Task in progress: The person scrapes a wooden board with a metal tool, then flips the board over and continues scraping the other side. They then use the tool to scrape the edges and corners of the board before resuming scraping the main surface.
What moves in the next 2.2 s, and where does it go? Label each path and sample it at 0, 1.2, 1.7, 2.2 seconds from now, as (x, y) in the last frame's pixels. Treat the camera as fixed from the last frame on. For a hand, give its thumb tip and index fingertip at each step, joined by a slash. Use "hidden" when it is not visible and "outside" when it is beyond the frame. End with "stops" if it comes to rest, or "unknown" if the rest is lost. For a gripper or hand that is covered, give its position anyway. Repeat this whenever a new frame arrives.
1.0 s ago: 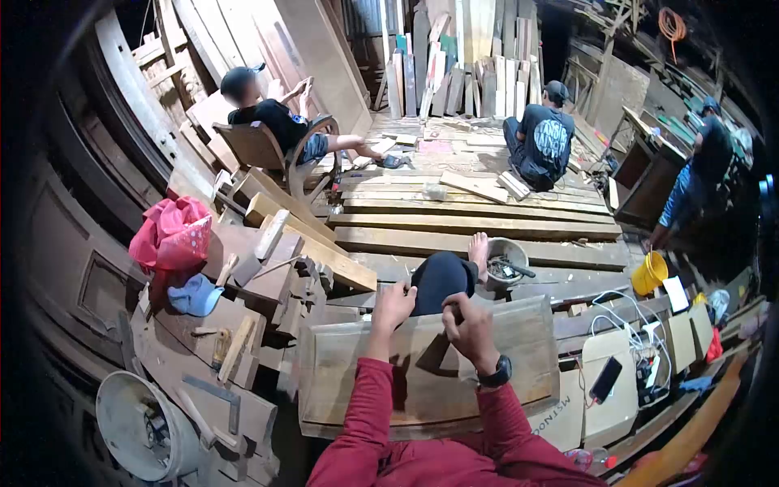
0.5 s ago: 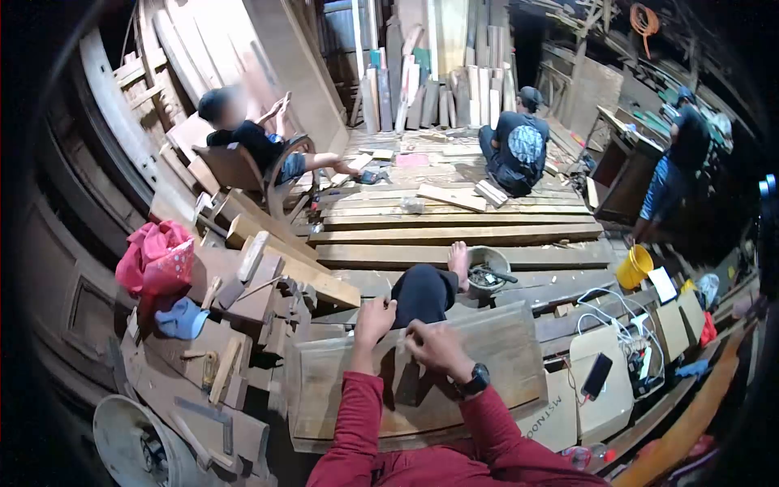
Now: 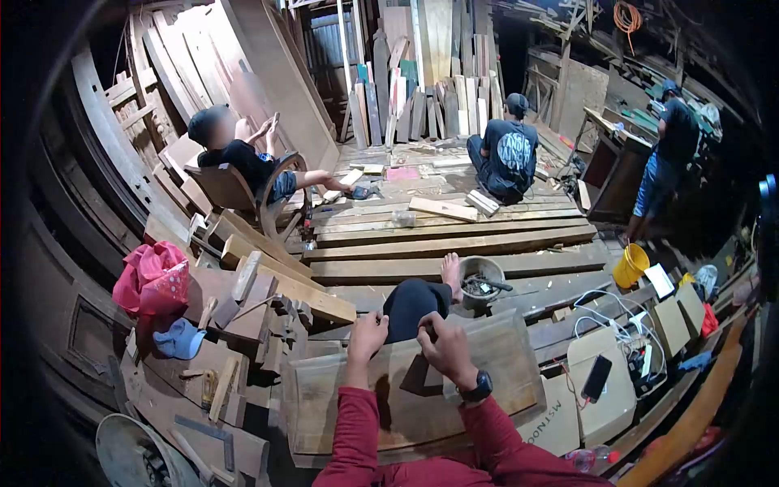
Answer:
flat metal scraper blade: (427, 375) (417, 375) (419, 377) (406, 395)
right hand: (417, 332)/(422, 328) (414, 330)/(417, 326) (410, 336)/(417, 331) (397, 352)/(402, 348)

